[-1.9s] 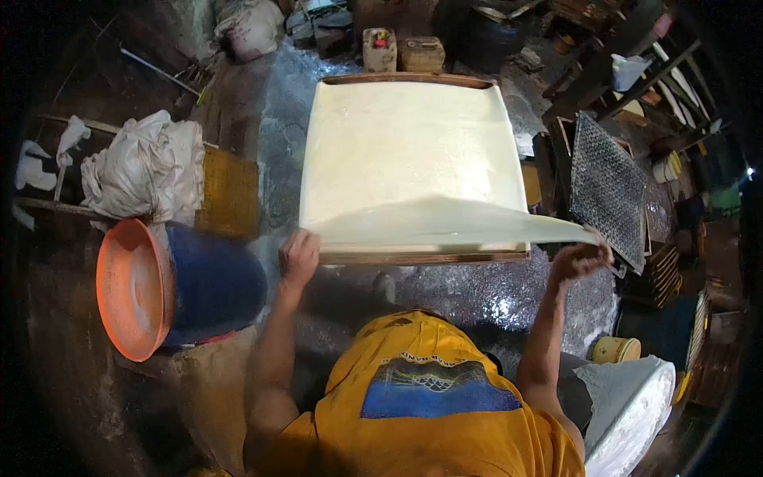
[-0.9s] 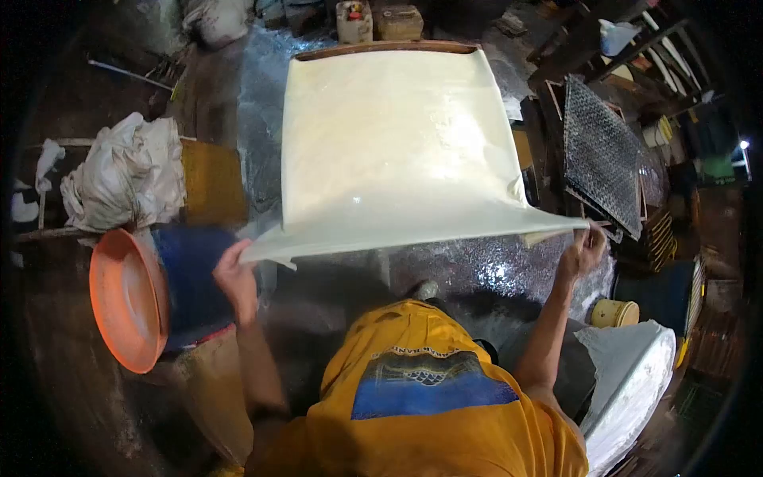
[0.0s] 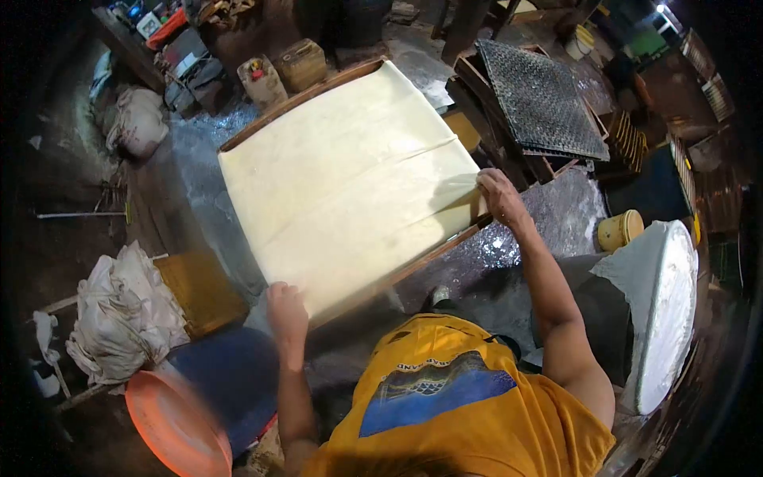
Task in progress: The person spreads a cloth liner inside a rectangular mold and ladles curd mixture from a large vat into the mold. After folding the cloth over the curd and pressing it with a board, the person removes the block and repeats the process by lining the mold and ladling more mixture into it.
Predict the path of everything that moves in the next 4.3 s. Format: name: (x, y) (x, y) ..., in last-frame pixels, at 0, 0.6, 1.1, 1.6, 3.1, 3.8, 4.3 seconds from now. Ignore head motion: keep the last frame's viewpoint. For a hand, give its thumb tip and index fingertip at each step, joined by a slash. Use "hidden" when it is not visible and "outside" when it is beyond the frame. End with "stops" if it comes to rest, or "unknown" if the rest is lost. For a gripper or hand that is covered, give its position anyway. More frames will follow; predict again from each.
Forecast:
cream cloth liner: (352, 191) (398, 158) (513, 92) (513, 92) (513, 92) (497, 125) (514, 106)
dark woven mat: (542, 101) (542, 101) (552, 103) (513, 139) (356, 187) (349, 222) (349, 222)
left hand: (297, 295)/(292, 290) (318, 274)/(310, 270) (504, 172)/(497, 166) (538, 141)/(526, 124) (298, 276)/(281, 265) (423, 102)/(410, 91) (451, 90)/(442, 86)
right hand: (488, 192)/(483, 185) (529, 169)/(533, 153) (555, 133)/(559, 134) (590, 170)/(592, 173) (508, 172)/(518, 163) (486, 164)/(476, 164) (517, 131)/(510, 128)

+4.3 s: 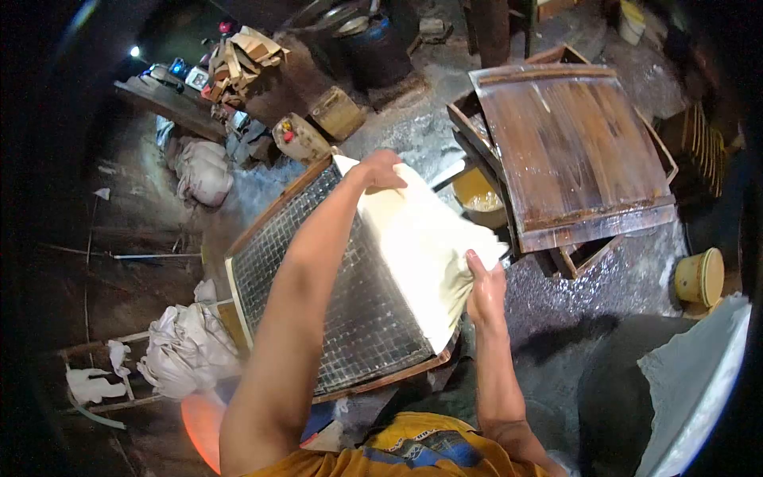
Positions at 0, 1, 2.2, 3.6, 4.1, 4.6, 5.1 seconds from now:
cream cloth liner: (423, 244) (259, 322) (311, 299) (296, 300) (296, 300) hidden hidden
wooden pressing board: (572, 153) (572, 153) (557, 149) (564, 194) (410, 258) (297, 297) (308, 303)
left hand: (400, 185)/(396, 176) (270, 376)/(284, 370) (310, 373)/(304, 359) (472, 253)/(471, 238) (318, 378)/(319, 358) (257, 376)/(260, 369) (242, 386)/(245, 377)
right hand: (469, 255)/(465, 245) (228, 326)/(215, 314) (498, 285)/(501, 277) (660, 264)/(652, 266) (587, 312)/(580, 301) (365, 343)/(376, 336) (397, 316)/(410, 302)

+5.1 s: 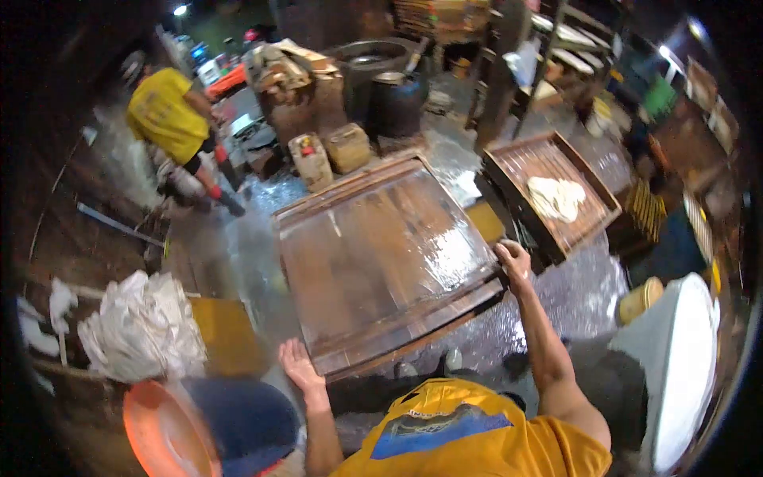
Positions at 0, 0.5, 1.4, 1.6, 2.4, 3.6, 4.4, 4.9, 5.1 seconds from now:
wooden pressing board: (384, 262) (384, 263) (417, 210) (417, 210) (417, 210) hidden hidden hidden hidden
wooden mold with grid bottom: (551, 193) (551, 193) (566, 186) (567, 186) (549, 191) (561, 196) (577, 209) (582, 235) (584, 236)
left hand: (286, 349)/(285, 340) (305, 347)/(297, 340) (535, 213)/(518, 208) (539, 212)/(527, 208) (513, 204)/(512, 207) (537, 203)/(532, 198) (553, 260)/(547, 261) stops
right hand: (498, 247)/(499, 244) (494, 262)/(499, 254) (606, 193)/(611, 186) (607, 197)/(609, 195) (594, 191)/(588, 195) (591, 181)/(584, 181) (613, 232)/(606, 232) (614, 238)/(607, 241) (615, 239)/(609, 241)

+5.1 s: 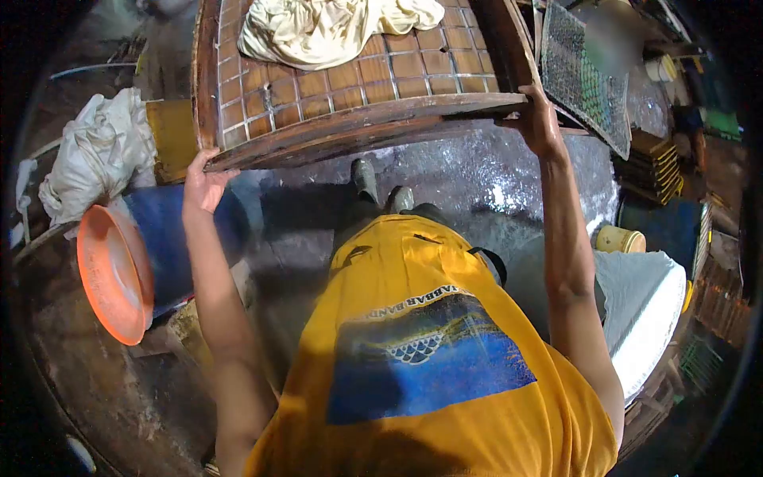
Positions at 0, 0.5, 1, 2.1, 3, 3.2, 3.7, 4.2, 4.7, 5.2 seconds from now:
wooden mold with grid bottom: (364, 66) (357, 59) (337, 52) (327, 58) (352, 3) stops
cream cloth liner: (331, 26) (331, 26) (331, 26) (303, 34) hidden (709, 113) (636, 356) (621, 274) (609, 277) (539, 217)
left hand: (212, 149)/(221, 144) (211, 150)/(219, 142) (188, 93)/(212, 90) (208, 13)/(185, 20) unknown
right hand: (525, 86)/(511, 89) (521, 82)/(508, 76) (484, 24)/outside (306, 4)/outside unknown

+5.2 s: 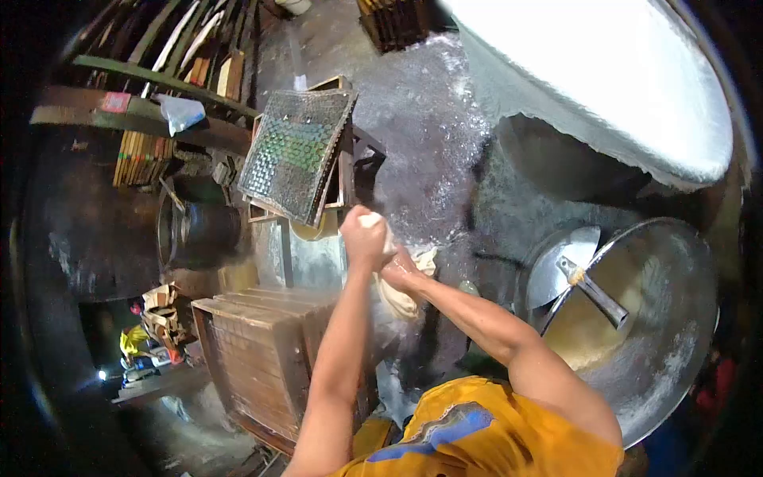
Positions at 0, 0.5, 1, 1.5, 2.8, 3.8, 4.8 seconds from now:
cream cloth liner: (396, 277) (340, 250) (325, 278) (336, 255) (251, 473) outside (304, 470)
left hand: (380, 222)/(370, 215) (324, 278)/(322, 234) (314, 310)/(303, 246) (363, 276)/(366, 271) (314, 424)/(291, 393) outside outside
right hand: (372, 262)/(374, 253) (332, 282)/(327, 249) (368, 284)/(349, 284) (368, 310)/(365, 283) (176, 444)/(185, 437) outside/(261, 471) (290, 409)/(272, 386)

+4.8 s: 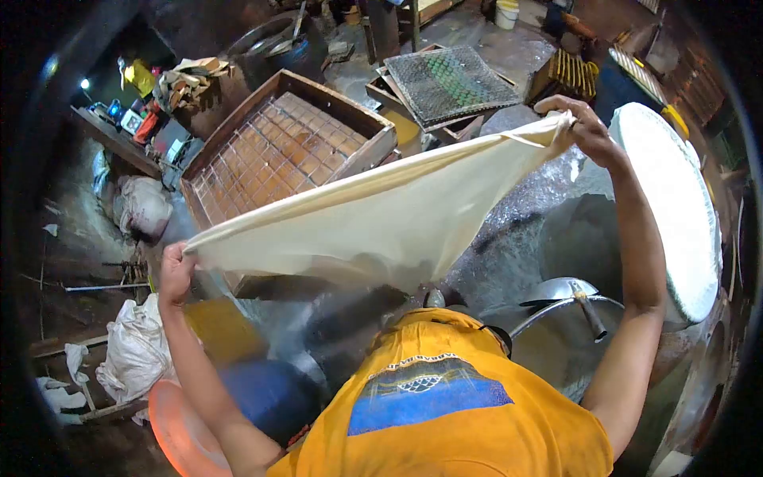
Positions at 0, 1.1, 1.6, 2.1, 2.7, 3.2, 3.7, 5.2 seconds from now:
cream cloth liner: (381, 215) (369, 196) hidden hidden (359, 246) (338, 253) (291, 195) (187, 120)
left hand: (206, 259)/(208, 252) (144, 320)/(145, 306) unknown
right hand: (560, 130)/(545, 118) (592, 87)/(580, 69) unknown

